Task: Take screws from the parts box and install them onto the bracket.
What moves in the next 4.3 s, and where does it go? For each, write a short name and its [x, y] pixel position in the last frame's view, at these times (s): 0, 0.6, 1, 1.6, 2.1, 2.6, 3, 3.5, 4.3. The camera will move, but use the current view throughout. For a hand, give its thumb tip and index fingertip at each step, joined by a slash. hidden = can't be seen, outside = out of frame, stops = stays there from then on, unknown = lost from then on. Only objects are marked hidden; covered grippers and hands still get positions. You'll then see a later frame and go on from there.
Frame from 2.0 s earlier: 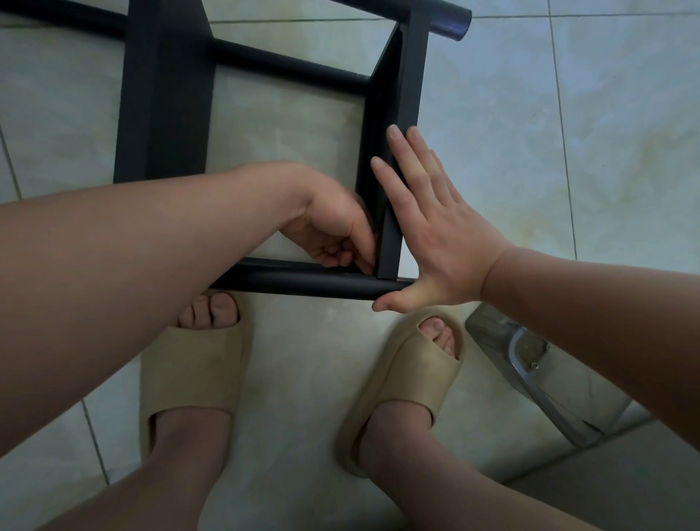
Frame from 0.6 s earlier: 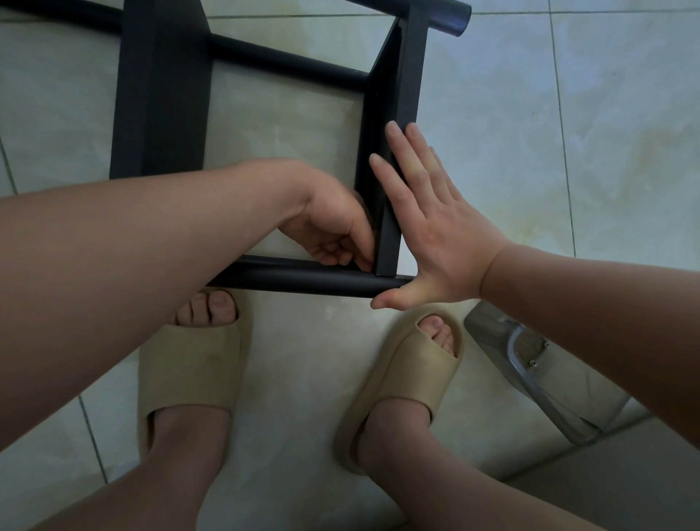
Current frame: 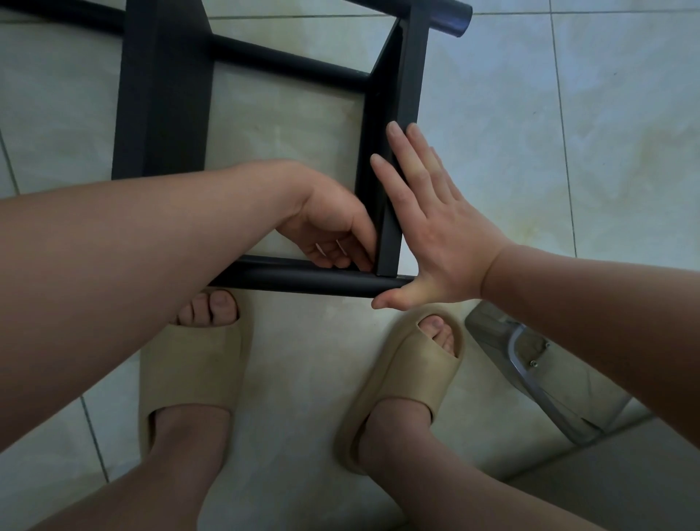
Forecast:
black shelf rack: [164, 120] [164, 120] [165, 121] [165, 121] [164, 121] [164, 120] [164, 121] [164, 121] [161, 101]
left hand: [372, 266]/[376, 272] [366, 268]/[375, 268] [373, 265]/[377, 269] [368, 268]/[377, 267] [369, 268]/[374, 271] [368, 268]/[378, 265] [371, 268]/[375, 273] [368, 268]/[377, 267] [298, 307]/[280, 291]

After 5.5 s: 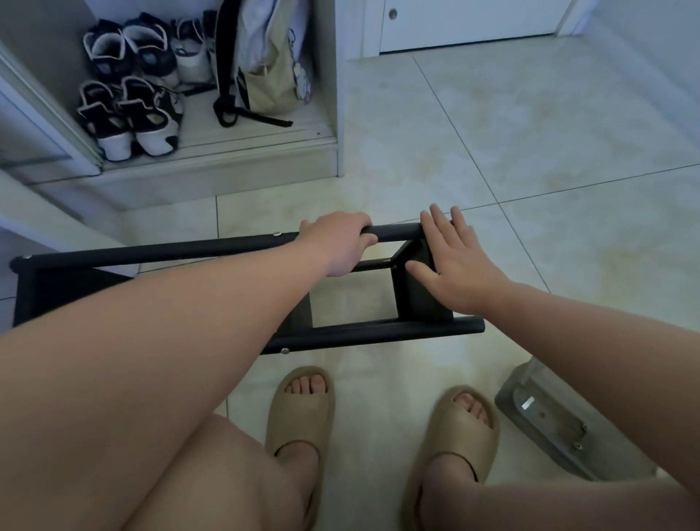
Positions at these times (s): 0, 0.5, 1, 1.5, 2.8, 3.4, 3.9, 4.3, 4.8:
black shelf rack: [293, 307] [278, 253] [281, 262] [281, 262] [281, 262] [281, 262] [282, 242] [280, 237] [277, 237]
silver screw: hidden hidden hidden [586, 458] [581, 428] [567, 335] [456, 303] [443, 297] [436, 295]
left hand: [372, 229]/[366, 234] [362, 219]/[354, 193] [479, 275]/[474, 231] [552, 372]/[540, 343] [534, 381]/[505, 369] [472, 304]/[462, 315] [404, 260]/[388, 278] [426, 266]/[408, 284] [430, 273]/[418, 296]
right hand: [409, 259]/[425, 211] [389, 229]/[410, 194] [542, 317]/[555, 268] [584, 414]/[577, 396] [574, 436]/[576, 426] [575, 324]/[563, 327] [470, 304]/[469, 303] [453, 304]/[454, 303] [445, 303]/[444, 306]

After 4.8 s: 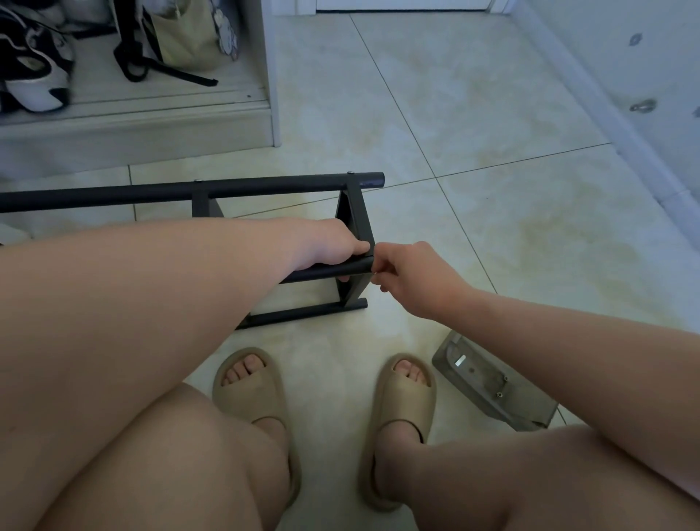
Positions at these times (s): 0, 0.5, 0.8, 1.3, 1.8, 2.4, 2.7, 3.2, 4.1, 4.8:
black shelf rack: [206, 211] [205, 209] [205, 208] [206, 209] [209, 205] [210, 213] [198, 238] stops
small metal nut: [500, 395] [500, 395] [500, 395] [500, 395] [500, 395] [500, 395] [500, 395] [500, 395] hidden [502, 268]
left hand: [367, 245]/[356, 268] [363, 244]/[351, 267] [362, 243]/[350, 268] [357, 246]/[351, 268] [358, 242]/[353, 265] [361, 248]/[350, 255] [415, 249]/[404, 221] [481, 348]/[466, 321] [461, 353]/[456, 351] [432, 274]/[436, 291]
right hand: [382, 274]/[381, 277] [377, 272]/[380, 276] [379, 273]/[386, 273] [385, 273]/[383, 278] [382, 271]/[384, 273] [380, 276]/[389, 270] [469, 303]/[468, 262] [515, 373]/[508, 343] [507, 391]/[500, 382] [503, 273]/[495, 263]

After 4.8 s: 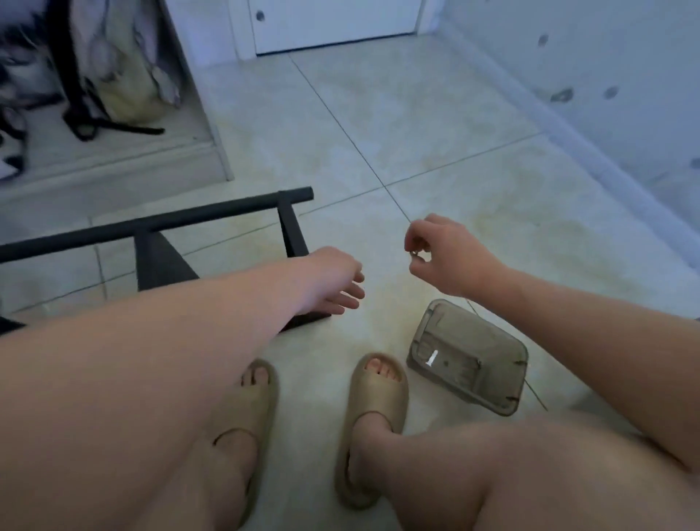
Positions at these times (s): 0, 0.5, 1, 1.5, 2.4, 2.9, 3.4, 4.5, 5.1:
black shelf rack: [162, 272] [162, 272] [192, 265] [184, 297] [190, 367] [195, 367] [190, 357] [188, 376] [185, 382]
small metal nut: [415, 254] [259, 259] hidden hidden hidden hidden [292, 523] hidden hidden
left hand: [356, 269]/[363, 283] [248, 227]/[282, 248] [270, 269]/[253, 278] [266, 362]/[253, 345] outside outside [246, 523]/[288, 517] [296, 499]/[299, 502] outside
right hand: [417, 258]/[409, 251] [284, 245]/[266, 236] [305, 275]/[321, 272] [298, 354]/[313, 352] outside/[340, 494] outside/[323, 432] outside/[321, 433] outside/[324, 426] outside/[328, 426]

